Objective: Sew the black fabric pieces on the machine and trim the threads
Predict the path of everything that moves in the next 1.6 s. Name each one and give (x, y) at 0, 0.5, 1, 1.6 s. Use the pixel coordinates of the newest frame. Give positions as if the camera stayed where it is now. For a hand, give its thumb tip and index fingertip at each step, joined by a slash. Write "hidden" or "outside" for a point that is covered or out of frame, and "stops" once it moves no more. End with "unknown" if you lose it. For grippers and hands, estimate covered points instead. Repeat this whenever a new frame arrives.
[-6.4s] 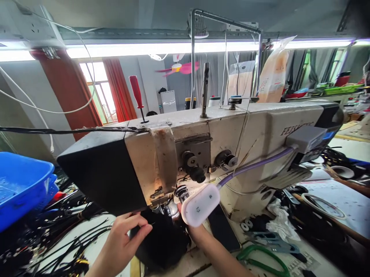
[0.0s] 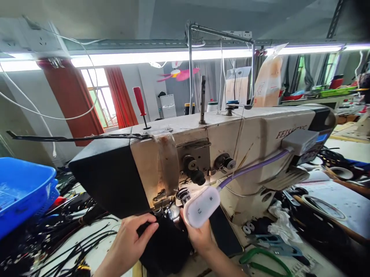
black fabric piece: (165, 248) (163, 244) (165, 239) (165, 238)
left hand: (157, 222)/(156, 223) (159, 218)/(158, 224) (160, 213)/(157, 216) (154, 217)/(152, 229)

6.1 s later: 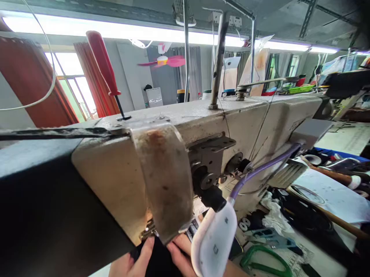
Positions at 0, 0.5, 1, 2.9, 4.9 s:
black fabric piece: (159, 260) (159, 258) (162, 262) (153, 260) (161, 268)
right hand: (175, 247)/(178, 257) (175, 243)/(173, 245) (179, 260)/(182, 265) (174, 250)/(165, 237) (172, 246)/(167, 223)

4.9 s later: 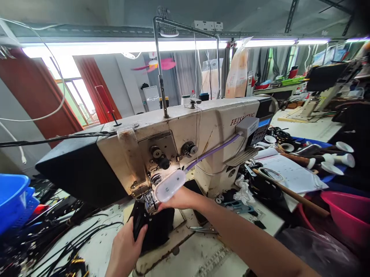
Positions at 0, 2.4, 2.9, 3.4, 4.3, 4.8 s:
black fabric piece: (153, 225) (139, 222) (139, 224) (144, 226) (140, 227) (140, 227)
left hand: (143, 224)/(141, 225) (152, 226)/(155, 215) (151, 212)/(156, 209) (152, 202)/(155, 202) (178, 256)/(174, 241) (169, 253)/(169, 241)
right hand: (160, 210)/(157, 197) (168, 199)/(166, 198) unknown

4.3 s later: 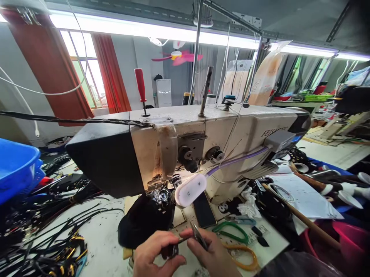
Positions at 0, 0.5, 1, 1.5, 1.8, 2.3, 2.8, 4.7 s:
small dark thread snips: (198, 235) (196, 239) (203, 229) (200, 234) (198, 238) (200, 247) (175, 246) hidden
metal bobbin case: (173, 249) (176, 245) (168, 247) (177, 246) (179, 245) (177, 244) (168, 231) hidden
left hand: (183, 257)/(180, 241) (173, 251)/(175, 240) (173, 257)/(174, 244) (172, 246)/(178, 243) (170, 247)/(177, 243) (167, 245)/(176, 242) (159, 238)/(167, 234) (163, 219)/(159, 206)
right hand: (185, 239)/(180, 244) (180, 244)/(180, 238) (186, 238)/(188, 233) (188, 234)/(180, 242) (182, 244)/(192, 255) (183, 245)/(192, 261) (182, 241)/(184, 256) (175, 199)/(172, 203)

